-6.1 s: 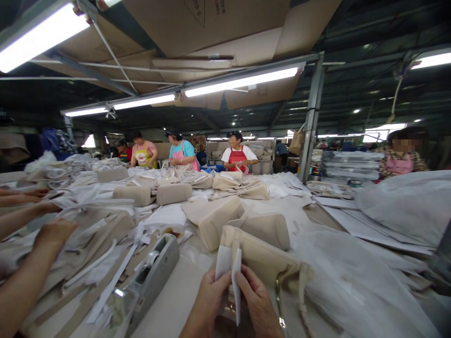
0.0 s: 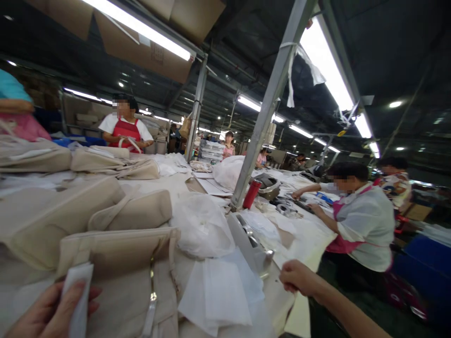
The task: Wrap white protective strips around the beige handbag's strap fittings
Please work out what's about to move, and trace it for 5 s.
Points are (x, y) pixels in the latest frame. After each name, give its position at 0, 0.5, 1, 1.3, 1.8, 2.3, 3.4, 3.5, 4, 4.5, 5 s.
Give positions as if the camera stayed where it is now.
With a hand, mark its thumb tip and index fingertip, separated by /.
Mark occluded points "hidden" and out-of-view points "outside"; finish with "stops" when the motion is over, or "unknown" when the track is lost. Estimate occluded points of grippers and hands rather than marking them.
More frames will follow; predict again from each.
beige handbag with gold buckles: hidden (115, 307) (109, 311) (107, 313) (112, 310) (116, 293) (120, 288) (119, 289) (124, 293) (120, 328) (121, 331)
white protective strip: hidden (77, 302) (71, 308) (63, 323) (70, 325) (69, 318) (74, 315) (73, 316) (77, 326) (68, 335) (73, 330)
right hand: (282, 280)/(290, 286) (93, 305)/(105, 312) (88, 287)/(94, 292) (88, 292)/(89, 296) (63, 297)/(78, 295) (60, 290)/(78, 293) (81, 278)/(61, 292) (59, 304)/(60, 290) (71, 291)/(67, 280) (71, 337)/(65, 320) (74, 337)/(82, 311)

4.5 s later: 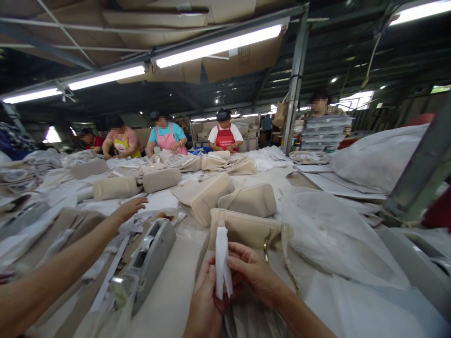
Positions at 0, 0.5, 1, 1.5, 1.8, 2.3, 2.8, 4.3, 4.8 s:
left hand: (217, 264)/(221, 255) (224, 264)/(232, 262) (228, 263)/(233, 263) (225, 261)/(229, 263) (225, 262)/(228, 264) (225, 262)/(221, 255) (226, 262)/(217, 249) unknown
right hand: (226, 263)/(220, 252) (225, 265)/(225, 252) (231, 281)/(228, 270) (230, 286)/(224, 276) (225, 281)/(229, 279) (219, 253)/(217, 255) (220, 263)/(213, 259) outside outside

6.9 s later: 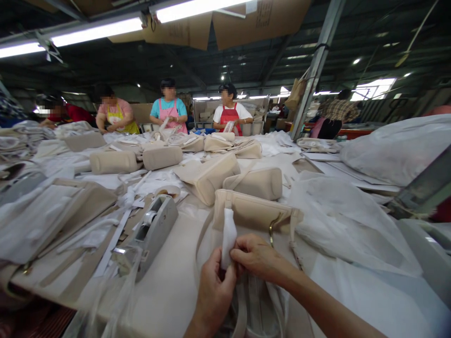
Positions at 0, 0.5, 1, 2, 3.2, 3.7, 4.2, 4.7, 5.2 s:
beige handbag with gold buckles: (255, 261) (253, 258) (253, 256) (256, 249) (257, 244) (246, 244) (248, 241) (251, 243) (252, 248)
white protective strip: hidden hidden hidden hidden hidden (393, 310) (377, 305) (386, 299) (325, 268)
left hand: (235, 261)/(236, 261) (227, 248)/(230, 264) (225, 248)/(224, 242) (226, 250)/(199, 236) unknown
right hand: (236, 257)/(238, 269) (240, 261)/(234, 260) (224, 249)/(222, 248) (232, 251)/(218, 249) (306, 244)/(292, 242) (418, 317)/(403, 302) outside/(380, 306) (427, 326)/(395, 293) (360, 302)/(333, 277)

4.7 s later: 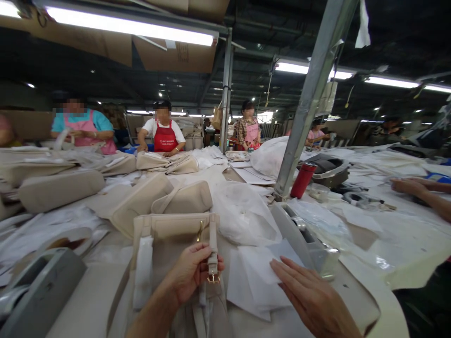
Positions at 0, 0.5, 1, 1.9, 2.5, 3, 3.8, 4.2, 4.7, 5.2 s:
white protective strip: (266, 274) (234, 269) (220, 263) (222, 264) (217, 261) (218, 262) (218, 263) (215, 264) (209, 262) (205, 263)
left hand: (213, 249)/(213, 251) (223, 271)/(213, 253) (215, 254)/(208, 253) (203, 254)/(203, 255) (213, 249)/(209, 255) (223, 254)/(221, 252) (226, 262)/(222, 257) (228, 261)/(222, 259) (216, 248)/(215, 257) (210, 240)/(213, 257)
right hand: (284, 282)/(269, 267) (254, 287)/(239, 274) (236, 289)/(218, 275) (229, 261)/(235, 238) (223, 263)/(216, 247) (219, 270)/(216, 248) (220, 280)/(219, 258) (221, 278)/(219, 255) (214, 287)/(209, 257) unknown

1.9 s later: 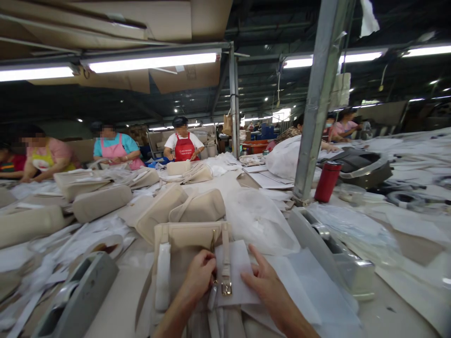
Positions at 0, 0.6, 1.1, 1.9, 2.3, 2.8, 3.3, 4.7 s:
beige handbag with gold buckles: (192, 280) (190, 278) (191, 276) (191, 279) (190, 276) (190, 275) (190, 273) (189, 271)
white protective strip: (235, 272) (228, 269) (229, 269) (229, 270) (227, 271) (221, 269) (216, 269) (218, 265)
left hand: (216, 261)/(216, 262) (222, 255)/(221, 262) (233, 261)/(232, 260) (235, 269)/(233, 264) (237, 268)/(233, 267) (225, 255)/(227, 264) (219, 247)/(225, 264) (226, 272)/(225, 249)
right hand: (240, 269)/(249, 246) (233, 270)/(227, 255) (230, 277)/(227, 255) (230, 287)/(232, 266) (234, 286)/(232, 263) (227, 294)/(222, 265) unknown

